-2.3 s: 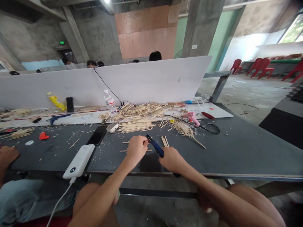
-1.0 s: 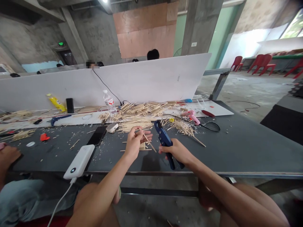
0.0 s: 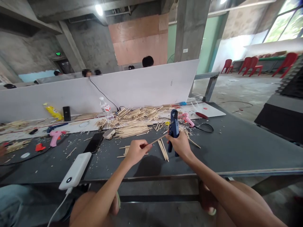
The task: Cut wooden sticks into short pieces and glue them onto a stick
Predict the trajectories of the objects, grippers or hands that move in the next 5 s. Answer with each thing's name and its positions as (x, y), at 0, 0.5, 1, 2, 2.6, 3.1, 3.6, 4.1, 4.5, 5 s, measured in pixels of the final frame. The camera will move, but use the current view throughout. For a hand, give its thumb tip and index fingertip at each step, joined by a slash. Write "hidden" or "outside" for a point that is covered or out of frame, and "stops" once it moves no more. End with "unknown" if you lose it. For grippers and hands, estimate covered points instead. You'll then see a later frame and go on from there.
blue hand cutter: (174, 128) (176, 123) (179, 125) (186, 126) (174, 124) (175, 123) (181, 125) (179, 124) (179, 124) (162, 139)
thin wooden stick: (159, 139) (156, 134) (159, 136) (165, 138) (156, 137) (156, 137) (160, 138) (159, 137) (159, 137) (138, 134)
left hand: (151, 143)/(148, 149) (137, 150)/(144, 148) (139, 147)/(146, 147) (142, 147)/(143, 148) (146, 142)/(146, 142) (148, 143)/(147, 144) (152, 143)/(152, 144) (150, 142)/(152, 142) (150, 143)/(152, 142) (142, 134)/(140, 130)
right hand: (167, 133)/(168, 133) (167, 129)/(168, 128) (170, 130)/(171, 129) (176, 132)/(177, 131) (166, 131)/(167, 130) (165, 131)/(167, 130) (171, 130)/(172, 130) (169, 130)/(171, 130) (168, 130)/(170, 129) (160, 146)/(161, 146)

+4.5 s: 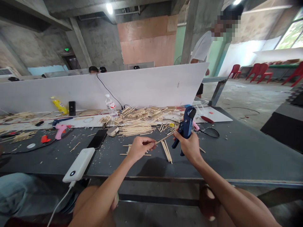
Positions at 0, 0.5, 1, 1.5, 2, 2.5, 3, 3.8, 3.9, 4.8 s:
blue hand cutter: (186, 127) (167, 140) (160, 147) stops
thin wooden stick: (164, 138) (144, 133) (158, 132) (160, 132) (161, 131) (161, 132) (161, 131) (160, 131) stops
left hand: (156, 143)/(157, 143) (148, 134)/(146, 129) (150, 139)/(148, 135) (150, 139)/(152, 138) (151, 139)/(153, 137) (152, 139)/(154, 137) (150, 139)/(153, 139) (150, 140)/(152, 139) (150, 139)/(152, 139) (151, 137)/(151, 136)
right hand: (175, 131)/(176, 131) (165, 147)/(166, 147) (160, 154)/(162, 155) (161, 153)/(162, 155) (162, 153)/(163, 154) (162, 153)/(164, 154) (161, 155)/(163, 157) (161, 155)/(162, 154) stops

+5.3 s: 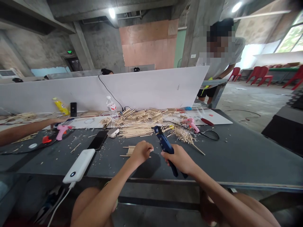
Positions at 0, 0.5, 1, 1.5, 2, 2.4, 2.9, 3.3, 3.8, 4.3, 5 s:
blue hand cutter: (167, 148) (168, 154) (165, 159) (168, 144) (163, 147) stops
thin wooden stick: hidden hidden hidden (146, 134) (154, 136) (154, 136) stops
left hand: (149, 150)/(152, 152) (153, 141)/(156, 137) (149, 138)/(152, 142) (146, 136)/(149, 134) (151, 140)/(154, 140) (151, 140)/(151, 148) (150, 140)/(150, 148) (151, 140)/(149, 149) (149, 140)/(147, 149) (149, 141)/(147, 148) (151, 141)/(152, 147)
right hand: (163, 153)/(166, 157) (162, 159)/(161, 159) (169, 166)/(156, 167) (164, 151)/(165, 152) (162, 153)/(164, 153) stops

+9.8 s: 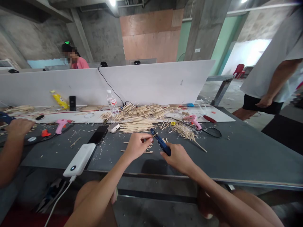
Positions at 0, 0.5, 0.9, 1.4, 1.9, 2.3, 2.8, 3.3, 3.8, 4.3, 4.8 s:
blue hand cutter: (164, 146) (163, 147) (162, 148) (163, 162) (169, 146) (187, 135) (214, 125) (220, 126) (219, 126) (215, 126) (213, 126)
thin wooden stick: (152, 137) (152, 138) (151, 140) (147, 154) (151, 139) (170, 136) hidden hidden hidden hidden hidden
left hand: (153, 139)/(155, 142) (152, 139)/(154, 143) (152, 142)/(153, 147) (149, 154)/(148, 162) (149, 136)/(144, 137) (166, 139)/(162, 139) (143, 136)/(146, 136) (141, 140)/(142, 141) (144, 136)/(146, 138) (149, 142)/(151, 144) (147, 145)/(150, 148)
right hand: (162, 151)/(164, 152) (162, 152)/(163, 152) (164, 156)/(164, 156) (169, 171)/(171, 173) (161, 152)/(162, 151) (177, 135)/(179, 138) (200, 127)/(202, 129) (207, 127)/(209, 128) (206, 127)/(207, 128) (202, 127)/(204, 129) (201, 128)/(203, 130)

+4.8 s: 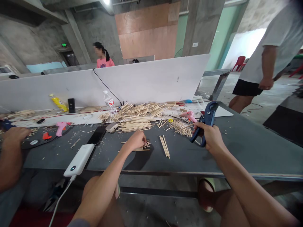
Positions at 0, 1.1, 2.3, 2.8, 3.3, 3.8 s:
blue hand cutter: (207, 121) (204, 122) (187, 123) (183, 121) stops
thin wooden stick: hidden hidden (168, 135) (163, 133) (163, 133) (161, 131)
left hand: (144, 143)/(147, 146) (143, 144)/(146, 147) (155, 137)/(153, 135) (156, 139)/(157, 138) (158, 140)/(158, 139) (155, 138)/(156, 137)
right hand: (195, 124)/(197, 125) (192, 124)/(195, 126) (178, 127)/(179, 130) (174, 125)/(174, 126) (172, 125)/(172, 126) (171, 124)/(172, 125)

